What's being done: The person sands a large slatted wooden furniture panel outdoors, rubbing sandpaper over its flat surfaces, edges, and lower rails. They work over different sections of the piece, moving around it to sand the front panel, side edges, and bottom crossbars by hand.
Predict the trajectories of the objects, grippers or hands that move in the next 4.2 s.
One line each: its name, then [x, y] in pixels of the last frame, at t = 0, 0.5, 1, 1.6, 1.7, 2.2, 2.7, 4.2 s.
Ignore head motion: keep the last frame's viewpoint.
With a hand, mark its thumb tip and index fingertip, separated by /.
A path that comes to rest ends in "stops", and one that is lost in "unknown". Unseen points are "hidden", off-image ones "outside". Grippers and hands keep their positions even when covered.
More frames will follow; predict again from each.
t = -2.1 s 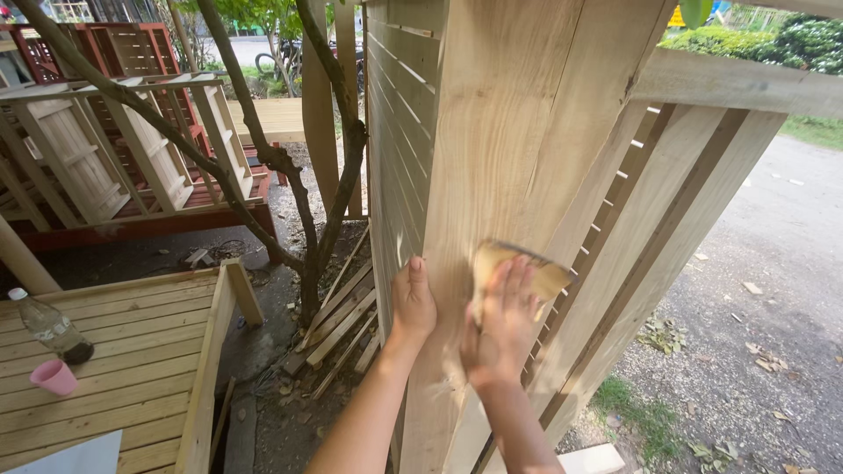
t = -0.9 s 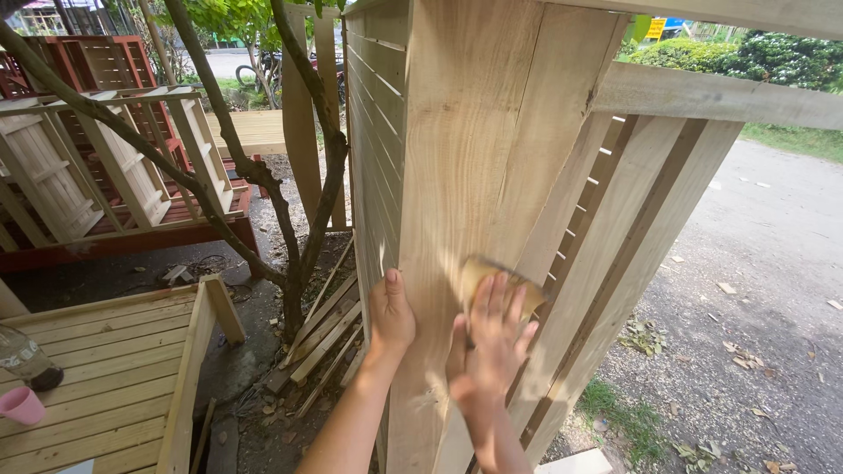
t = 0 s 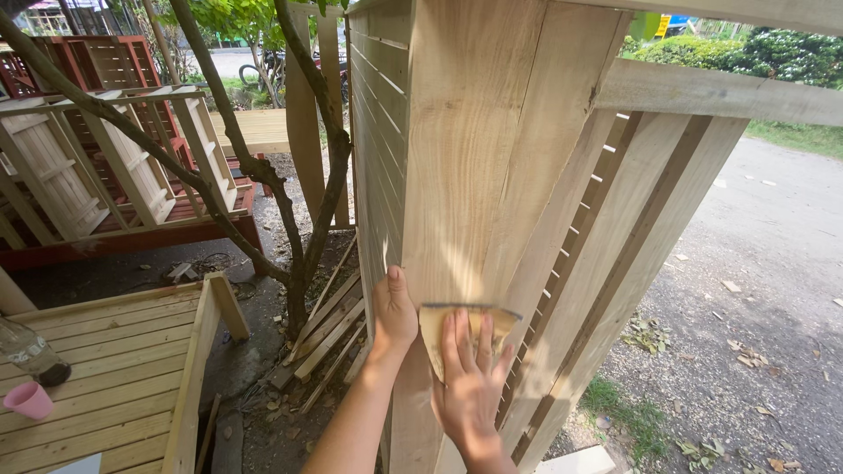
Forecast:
tan and black sandpaper sheet: [465, 337] [465, 355] [461, 333] [499, 235] [498, 259] [486, 287] [479, 285] [458, 325]
right hand: [432, 357]/[450, 307] [433, 366]/[452, 319] [428, 348]/[446, 305] [459, 278]/[478, 238] [457, 293]/[477, 251] [449, 322]/[470, 275] [448, 320]/[464, 269] [432, 351]/[439, 306]

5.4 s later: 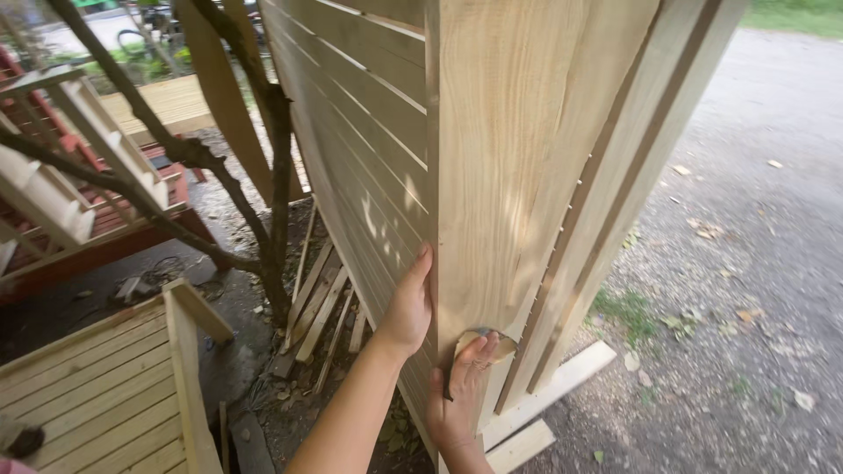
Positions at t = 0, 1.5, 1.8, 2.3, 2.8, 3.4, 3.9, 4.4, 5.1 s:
tan and black sandpaper sheet: [479, 352] [528, 315] [539, 285] [548, 299] [542, 307] [532, 265] [517, 250] [503, 255] [472, 313]
left hand: [424, 250]/[455, 233] [503, 265]/[522, 261] [505, 289]/[514, 296] [497, 305]/[520, 316] [498, 304]/[521, 312] [484, 294]/[506, 312] [467, 290]/[489, 301] [469, 292]/[482, 291] [474, 281]/[467, 296]
right hand: [435, 360]/[485, 325] [500, 315]/[546, 286] [509, 296]/[551, 266] [534, 312]/[519, 288] [524, 314]/[510, 294] [503, 281]/[538, 246] [495, 271]/[479, 278] [481, 277]/[493, 252] [472, 309]/[499, 277]

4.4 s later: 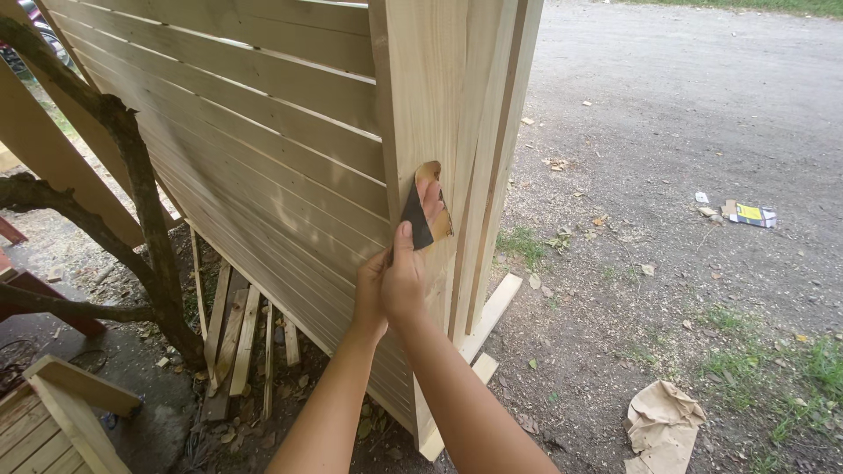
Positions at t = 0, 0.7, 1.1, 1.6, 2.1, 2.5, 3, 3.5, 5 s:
tan and black sandpaper sheet: [424, 209] [412, 267] [432, 250] [438, 255] [437, 261] [440, 260] [427, 249] [438, 263] [432, 246]
left hand: [404, 251]/[412, 249] [406, 239]/[401, 257] [406, 240]/[406, 258] [409, 236]/[414, 246] [411, 229]/[398, 263] [404, 232]/[416, 252] [404, 234]/[403, 268] [403, 231]/[394, 206] [393, 224]/[381, 193]
right hand: [412, 232]/[413, 211] [412, 263]/[425, 230] [427, 254]/[437, 224] [425, 265]/[438, 235] [434, 264]/[442, 237] [422, 276]/[437, 245] [420, 272]/[432, 236] [423, 268]/[434, 236] [419, 262]/[425, 226]

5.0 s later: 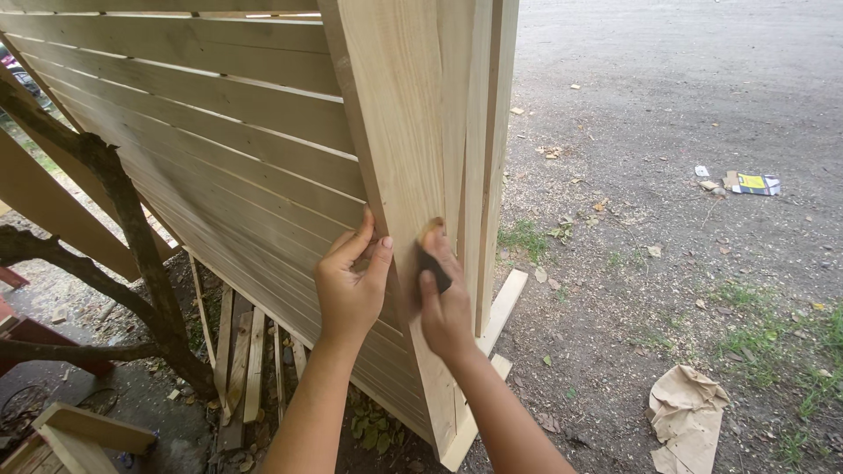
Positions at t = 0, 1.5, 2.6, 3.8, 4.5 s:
tan and black sandpaper sheet: [431, 257] [415, 228] [429, 271] [421, 283] [427, 287]
left hand: [387, 240]/[372, 208] [370, 255]/[365, 206] stops
right hand: [418, 275]/[421, 237] [423, 244]/[428, 207] [411, 291]/[416, 254] [409, 297]/[413, 256] [403, 299]/[406, 256]

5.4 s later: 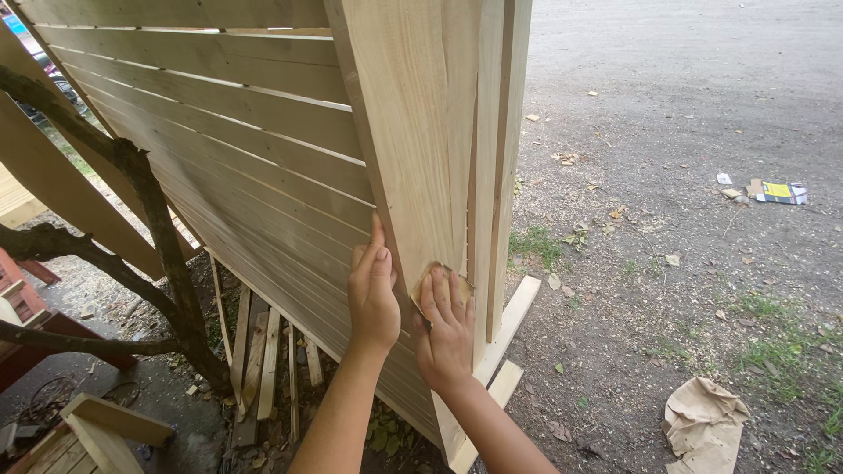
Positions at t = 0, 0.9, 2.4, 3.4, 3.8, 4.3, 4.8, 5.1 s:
tan and black sandpaper sheet: [441, 290] [450, 300] [447, 276] [458, 275] [447, 286] [461, 266] [448, 257] [455, 248]
left hand: [380, 253]/[378, 217] [416, 292]/[410, 279] stops
right hand: [418, 309]/[424, 268] [448, 296]/[456, 276] [435, 280]/[448, 244] [450, 280]/[463, 254] [445, 280]/[453, 253] [452, 273]/[463, 250] [443, 266]/[450, 236] [446, 264]/[455, 239]

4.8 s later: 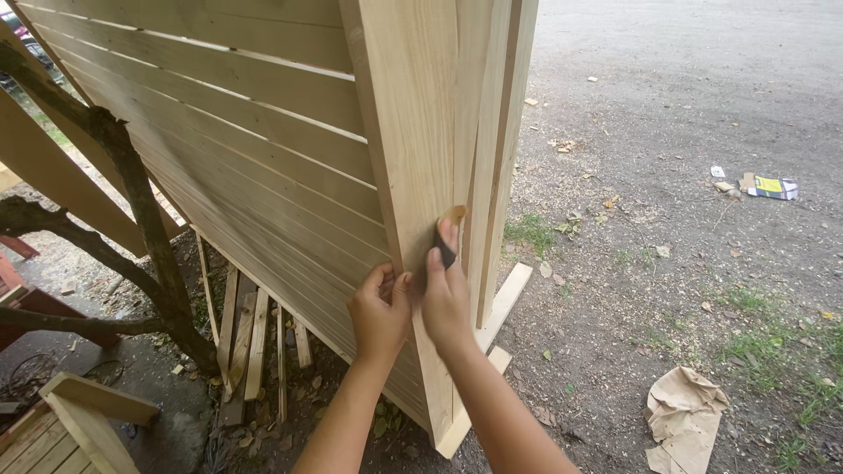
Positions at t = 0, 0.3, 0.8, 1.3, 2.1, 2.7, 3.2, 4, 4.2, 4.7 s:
tan and black sandpaper sheet: [444, 242] [452, 234] [435, 246] [427, 187] [422, 248] [426, 235] [413, 229] [386, 195] [298, 44] [344, 123]
left hand: [407, 273]/[401, 268] [410, 275]/[402, 269] [408, 273]/[405, 264] [397, 268]/[396, 269] [356, 249]/[367, 237] [369, 252]/[352, 245] [319, 272]/[324, 281] [316, 262]/[316, 273] [321, 262]/[319, 273] [330, 258]/[334, 273]
right hand: [439, 252]/[446, 221] [442, 250]/[452, 225] [433, 246]/[439, 212] [401, 243]/[399, 199] [397, 282]/[390, 239] [402, 271]/[387, 234] [398, 269]/[372, 236] [363, 249]/[333, 218] [266, 147]/[232, 72] [314, 184]/[278, 144]

